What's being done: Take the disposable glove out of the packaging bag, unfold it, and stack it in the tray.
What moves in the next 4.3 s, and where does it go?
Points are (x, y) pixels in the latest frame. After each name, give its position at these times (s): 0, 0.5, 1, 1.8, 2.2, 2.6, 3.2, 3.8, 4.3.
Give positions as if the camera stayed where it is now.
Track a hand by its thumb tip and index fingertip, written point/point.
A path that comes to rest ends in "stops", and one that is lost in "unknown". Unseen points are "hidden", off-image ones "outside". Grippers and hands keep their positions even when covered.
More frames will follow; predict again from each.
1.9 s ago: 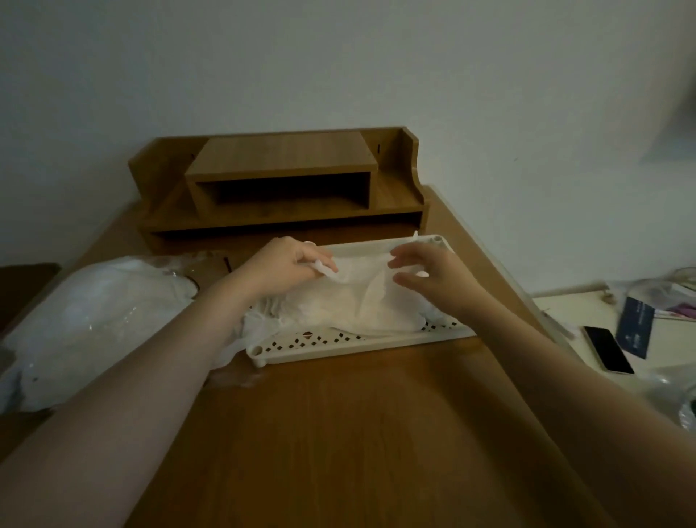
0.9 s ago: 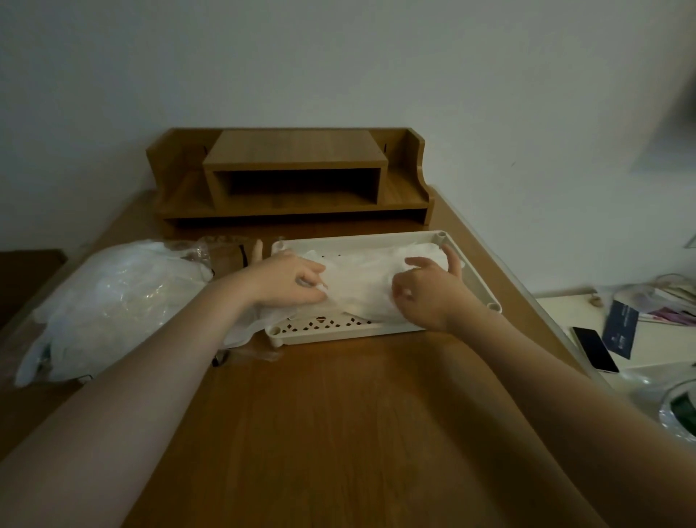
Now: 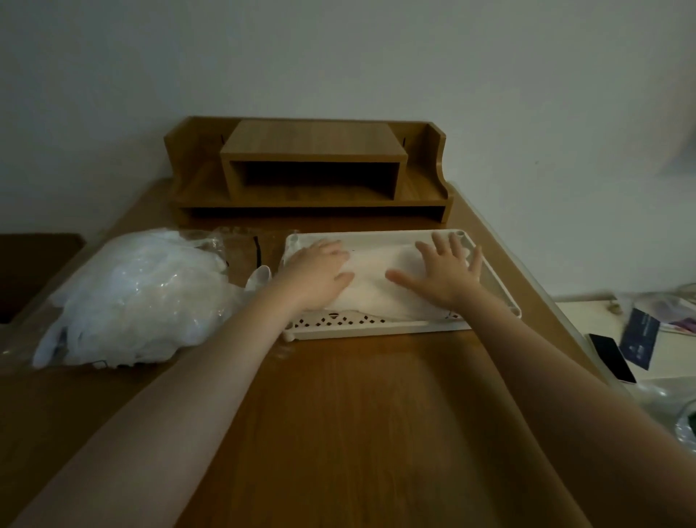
white disposable glove: (250, 285) (244, 314) (271, 239) (364, 247) (386, 270) (397, 250) (419, 236) (381, 276) (393, 277)
left hand: (356, 268)/(350, 242) (254, 235)/(273, 224) (314, 184)/(313, 178) (321, 160)/(351, 167) (377, 209)/(389, 246) (353, 213)/(365, 218) (369, 216)/(376, 217) (337, 277)/(346, 285) (339, 277)/(348, 288)
right hand: (386, 271)/(415, 240) (272, 287)/(297, 293) (330, 179)/(309, 197) (387, 197)/(364, 208) (370, 222)/(363, 235) (420, 232)/(413, 240) (437, 224)/(438, 225) (419, 287)/(411, 274) (419, 302)/(452, 280)

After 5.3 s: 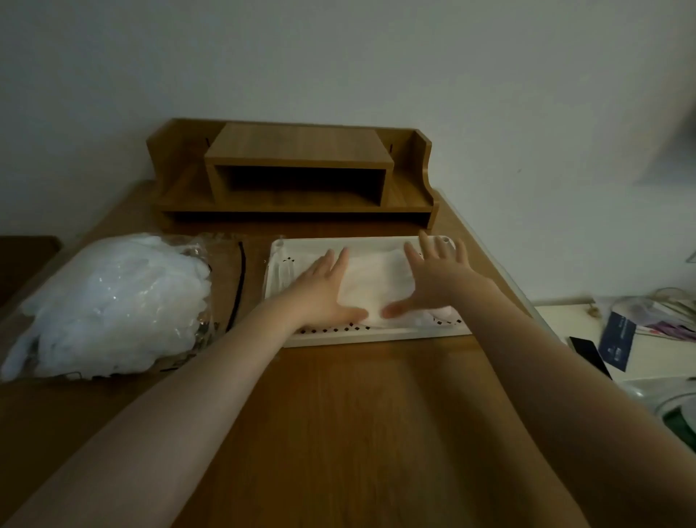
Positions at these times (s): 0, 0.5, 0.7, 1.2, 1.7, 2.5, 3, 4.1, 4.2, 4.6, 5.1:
white disposable glove: (377, 283) (354, 289) (354, 289) (354, 289) (354, 289) (354, 289) (354, 289) (354, 289) (354, 289) (354, 289) hidden
white disposable glove: hidden hidden hidden (185, 290) (222, 288) (246, 279) (265, 283) (333, 307) (350, 305) (402, 283) (400, 285)
left hand: (369, 309)/(346, 245) (210, 226)/(237, 217) (206, 234)/(234, 229) (227, 254)/(240, 250) (247, 298)/(237, 299) (235, 286)/(227, 297) (247, 219)/(236, 255) (345, 210)/(346, 227) (359, 207)/(363, 221) (333, 229)/(353, 214) (338, 247)/(329, 257)
right hand: (375, 307)/(399, 240) (214, 309)/(220, 305) (184, 334)/(209, 309) (238, 273)/(235, 280) (300, 245)/(282, 249) (264, 255)/(270, 276) (316, 285)/(313, 304) (364, 236)/(348, 252) (344, 252)/(336, 248) (413, 271)/(403, 284) (419, 249)/(420, 255)

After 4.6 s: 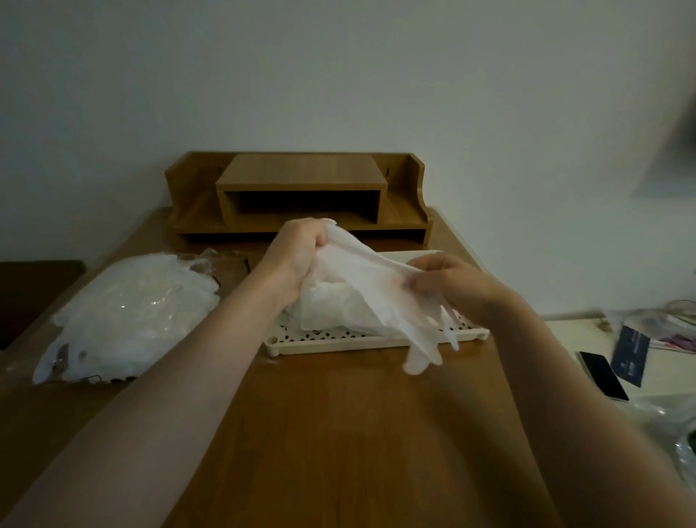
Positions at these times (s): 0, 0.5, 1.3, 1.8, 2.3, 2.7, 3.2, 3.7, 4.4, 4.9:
white disposable glove: (381, 285) (390, 290) (384, 296) (370, 302) (370, 295) (308, 304) stops
white disposable glove: hidden hidden hidden hidden hidden hidden hidden (215, 297) (247, 312) (261, 315)
left hand: (325, 242)/(343, 229) (334, 261)/(327, 271) (373, 296)/(366, 269) (368, 316)/(354, 270) (359, 320)/(330, 271) (305, 251)/(313, 231) (211, 266)/(237, 264) (208, 264)/(231, 260) (236, 279)/(218, 304) (220, 311)/(249, 312)
right hand: (401, 280)/(393, 292) (411, 262)/(412, 267) (412, 302)/(391, 269) (360, 290)/(361, 255) (380, 325)/(396, 267) (316, 288)/(311, 267) (193, 339)/(195, 315) (223, 290)/(223, 300) (305, 275)/(303, 281) (274, 300)/(283, 301)

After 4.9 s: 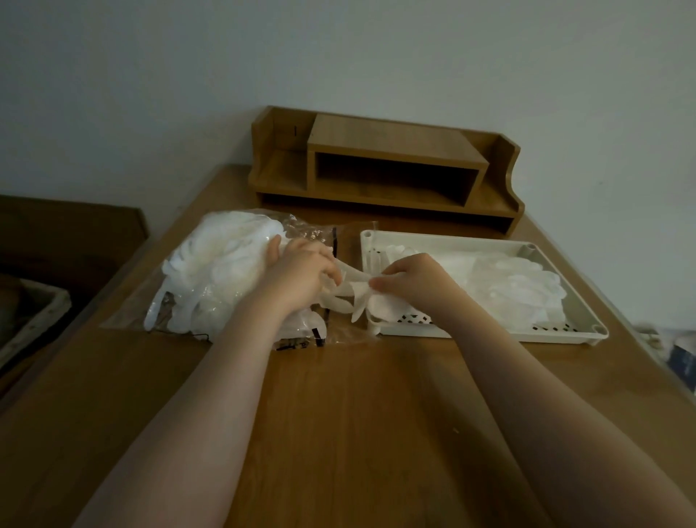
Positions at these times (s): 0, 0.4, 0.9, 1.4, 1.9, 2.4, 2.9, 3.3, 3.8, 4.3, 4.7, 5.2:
white disposable glove: (353, 288) (406, 263) (469, 286) (592, 280) (607, 261) (625, 274) (531, 268) (511, 270) (514, 290) (481, 283) (514, 278) (514, 278)
white disposable glove: hidden hidden hidden hidden hidden hidden hidden hidden hidden (325, 283) (336, 298) (353, 282)
left hand: (309, 279)/(341, 284) (331, 253)/(317, 266) (419, 235)/(405, 260) (495, 192)/(479, 208) (478, 194)/(487, 202) (482, 215)/(495, 213) (437, 247)/(432, 228) (420, 250)/(412, 223) (454, 226)/(453, 196) (448, 298)/(409, 251) (375, 205)/(384, 198) (377, 257)/(377, 237)
right hand: (372, 275)/(375, 277) (428, 228)/(427, 227) (448, 265)/(448, 254) (484, 258)/(425, 269) (514, 212)/(508, 234) (552, 249)/(534, 262) (514, 233)/(516, 242) (483, 263)/(474, 231) (442, 268)/(439, 232) (451, 315)/(470, 258) (349, 273)/(345, 271) (368, 259)/(354, 262)

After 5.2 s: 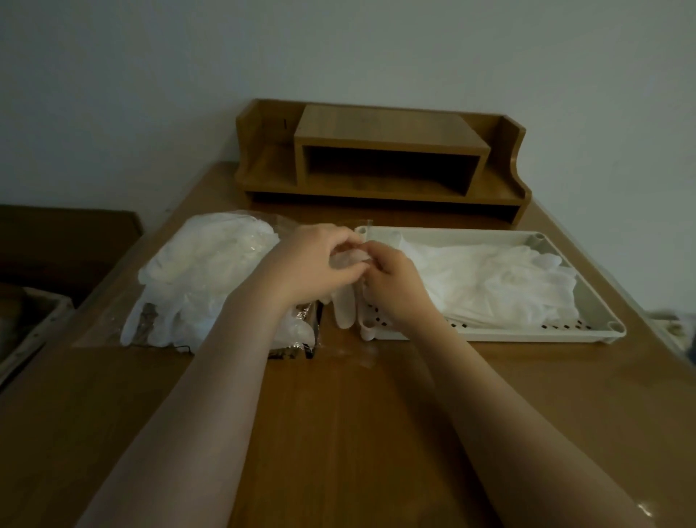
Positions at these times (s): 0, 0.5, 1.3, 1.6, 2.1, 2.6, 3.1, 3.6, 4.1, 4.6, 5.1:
white disposable glove: (346, 283) (391, 248) (399, 274) (407, 260) (515, 244) (510, 197) (468, 277) (479, 283) (467, 281) (486, 283) (486, 283)
left hand: (368, 257)/(368, 235) (413, 251)/(398, 233) (412, 222)/(408, 232) (415, 245)/(408, 226) (426, 205)/(444, 220) (443, 177)/(451, 183) (412, 276)/(421, 277) (470, 245)/(449, 250) (453, 307)/(408, 249) (341, 220)/(363, 224) (328, 260)/(325, 260)
right hand: (359, 259)/(345, 262) (425, 204)/(407, 210) (398, 237)/(389, 225) (425, 217)/(418, 226) (522, 195)/(481, 222) (565, 179)/(553, 181) (523, 278)/(491, 272) (498, 249)/(491, 239) (488, 306)/(502, 254) (350, 271)/(337, 274) (318, 261)/(319, 270)

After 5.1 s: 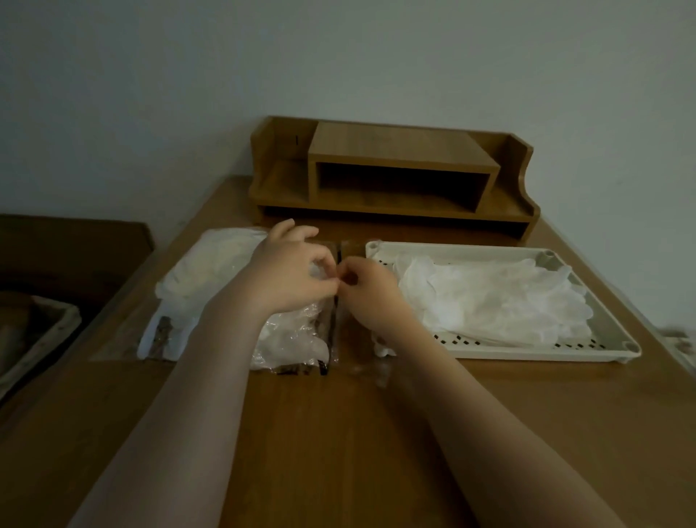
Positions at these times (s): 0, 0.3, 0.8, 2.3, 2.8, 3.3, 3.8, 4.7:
white disposable glove: (326, 278) (357, 264) (436, 262) (517, 282) (517, 296) (489, 293) (489, 310) (459, 302)
left hand: (342, 276)/(339, 275) (331, 285)/(328, 262) (384, 239)/(393, 204) (481, 321)/(473, 296) (453, 265)/(461, 267) (430, 244)/(437, 247) (495, 285)/(491, 274) (450, 285)/(442, 258)
right hand: (332, 276)/(332, 284) (393, 235)/(380, 245) (480, 195)/(488, 204) (539, 218)/(539, 216) (570, 253)/(559, 255) (550, 274)/(547, 230) (476, 289)/(465, 259) (450, 277)/(469, 242)

